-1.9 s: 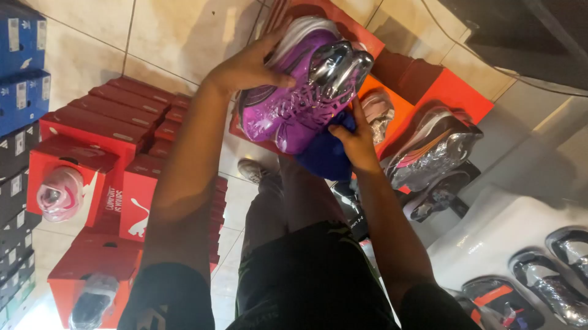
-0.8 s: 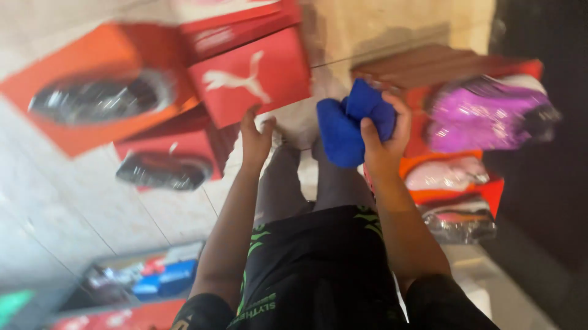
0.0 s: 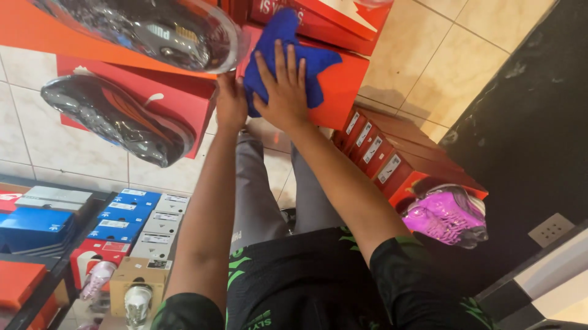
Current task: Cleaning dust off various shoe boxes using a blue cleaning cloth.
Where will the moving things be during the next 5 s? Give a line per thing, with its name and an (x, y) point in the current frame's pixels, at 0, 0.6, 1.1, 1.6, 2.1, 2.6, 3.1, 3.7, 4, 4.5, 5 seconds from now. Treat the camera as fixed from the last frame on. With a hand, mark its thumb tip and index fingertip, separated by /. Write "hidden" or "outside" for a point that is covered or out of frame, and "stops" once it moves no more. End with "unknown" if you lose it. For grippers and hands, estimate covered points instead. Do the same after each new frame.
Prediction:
blue cleaning cloth: (287, 60) (283, 53) (314, 62) (334, 76) (340, 75) (360, 88) (255, 64) (265, 65) (318, 83) (327, 118) (328, 122)
red Puma shoe box: (308, 82) (298, 78) (286, 69) (287, 63) (304, 63) (309, 71) (305, 79) (313, 82) (301, 92) (310, 95) (319, 98)
left hand: (238, 79)/(233, 74) (242, 82)/(244, 79) (242, 77)/(240, 72) (234, 75)/(236, 76) (227, 78)/(219, 57) (252, 89)/(215, 69) (260, 94)/(228, 70) (264, 95)/(233, 70) (255, 97)/(223, 78) (260, 92)/(223, 70) (258, 94)/(226, 69)
right hand: (253, 94)/(257, 52) (250, 88)/(244, 50) (285, 97)/(285, 59) (308, 109)/(314, 72) (306, 91)/(331, 62) (356, 97)/(383, 77) (248, 42)/(238, 34) (256, 41)/(251, 36) (313, 67)/(310, 55) (296, 132)/(312, 107) (337, 113)/(347, 103)

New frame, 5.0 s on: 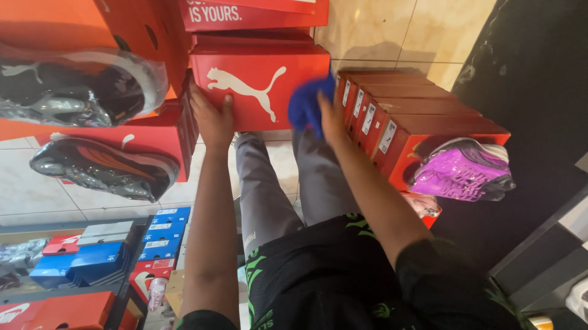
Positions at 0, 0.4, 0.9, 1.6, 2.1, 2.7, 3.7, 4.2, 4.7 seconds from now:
blue cleaning cloth: (310, 105) (273, 126) (334, 107) (222, 72) (214, 50) (237, 71) (315, 101) (225, 70) (232, 66)
red Puma shoe box: (260, 87) (261, 82) (256, 78) (271, 76) (269, 74) (271, 74) (256, 78) (264, 78) (267, 78)
left hand: (230, 97)/(191, 83) (233, 94)/(189, 80) (234, 93)/(189, 80) (210, 102)/(193, 86) (230, 78)/(209, 73) (286, 99)/(267, 76) (212, 99)/(186, 87) (204, 101)/(201, 84) (205, 99)/(199, 81)
right hand: (316, 94)/(324, 80) (319, 115)/(330, 103) (327, 96)/(342, 76) (237, 86)/(227, 60) (282, 79)/(294, 44) (291, 75)/(296, 43) (316, 104)/(330, 84) (223, 121)/(211, 93) (229, 113)/(203, 75)

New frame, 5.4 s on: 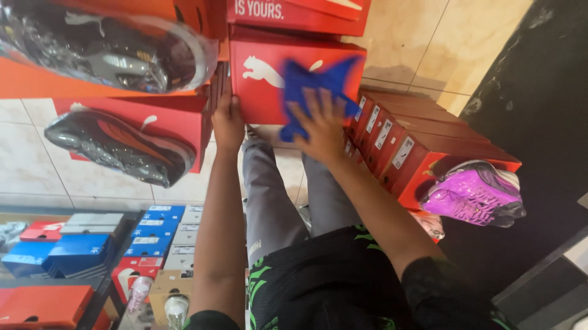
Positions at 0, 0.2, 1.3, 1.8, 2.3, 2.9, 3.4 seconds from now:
blue cleaning cloth: (317, 92) (351, 114) (350, 5) outside outside outside outside
red Puma shoe box: (294, 81) (298, 84) (303, 43) (297, 33) (302, 26) (302, 26) (305, 30)
left hand: (235, 89)/(227, 71) (238, 95)/(233, 79) outside outside outside outside outside
right hand: (297, 135)/(289, 103) (353, 114)/(361, 99) (316, 45)/(339, 3) (301, 34)/outside (256, 33)/outside (259, 39)/(259, 3) (229, 32)/(229, 8)

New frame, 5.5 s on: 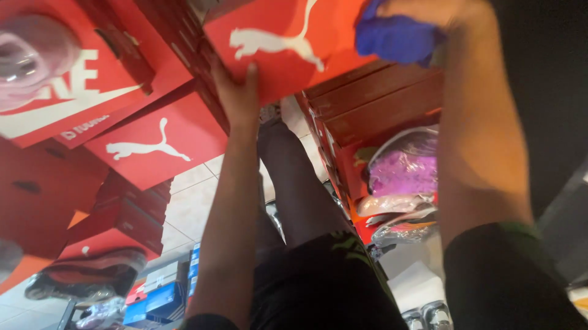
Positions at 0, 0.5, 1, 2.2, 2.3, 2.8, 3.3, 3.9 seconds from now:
blue cleaning cloth: (397, 37) (377, 61) (366, 75) (325, 76) (318, 76) (188, 218) outside outside
red Puma shoe box: (294, 41) (306, 66) (299, 65) (321, 48) stops
black plastic-wrapped Puma sneaker: outside outside outside outside outside outside outside (43, 315)
left hand: (250, 64)/(217, 50) (275, 67)/(263, 55) (276, 64)/(262, 51) (288, 97)/(283, 89) (292, 113)/(290, 103) outside unknown

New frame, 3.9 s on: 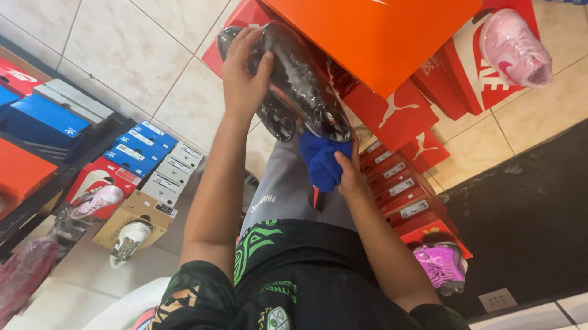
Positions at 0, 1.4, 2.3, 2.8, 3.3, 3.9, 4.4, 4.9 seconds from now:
blue cleaning cloth: (323, 159) (398, 177) (415, 218) (466, 179) (423, 136) outside outside outside
red Puma shoe box: (390, 112) (390, 112) (403, 162) (453, 68) outside (397, 29) (397, 24) (390, 16)
left hand: (270, 55)/(265, 36) (389, 154)/(386, 139) (393, 163)/(375, 131) (434, 83)/(392, 22) outside outside outside outside
right hand: (337, 154)/(346, 126) (416, 166)/(422, 170) (429, 207)/(423, 200) (491, 166)/(476, 151) (432, 120)/(458, 90) (342, 22)/outside outside (327, 3)/outside

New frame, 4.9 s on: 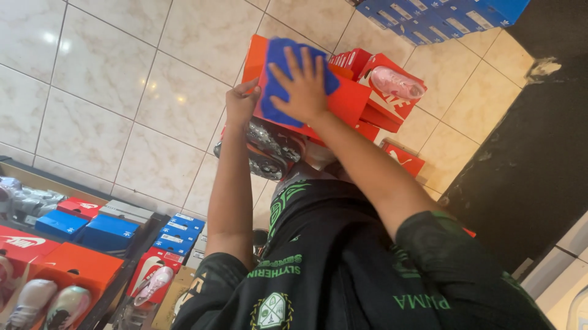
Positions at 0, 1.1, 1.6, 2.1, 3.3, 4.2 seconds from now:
blue cleaning cloth: (294, 81) (328, 87) (309, 80) (321, 79) (332, 85) (293, 69)
red Puma shoe box: (314, 93) (316, 92) (317, 93) (316, 100) (315, 94) (304, 101)
left hand: (263, 86)/(262, 77) (259, 85)/(261, 76) (264, 86)/(264, 77) (267, 86)/(267, 78) (259, 87)/(261, 78) (256, 76)/(250, 76)
right hand: (275, 101)/(271, 67) (304, 107)/(308, 75) (287, 96)/(285, 65) (299, 98)/(296, 66) (313, 104)/(312, 75) (285, 62)/(277, 47)

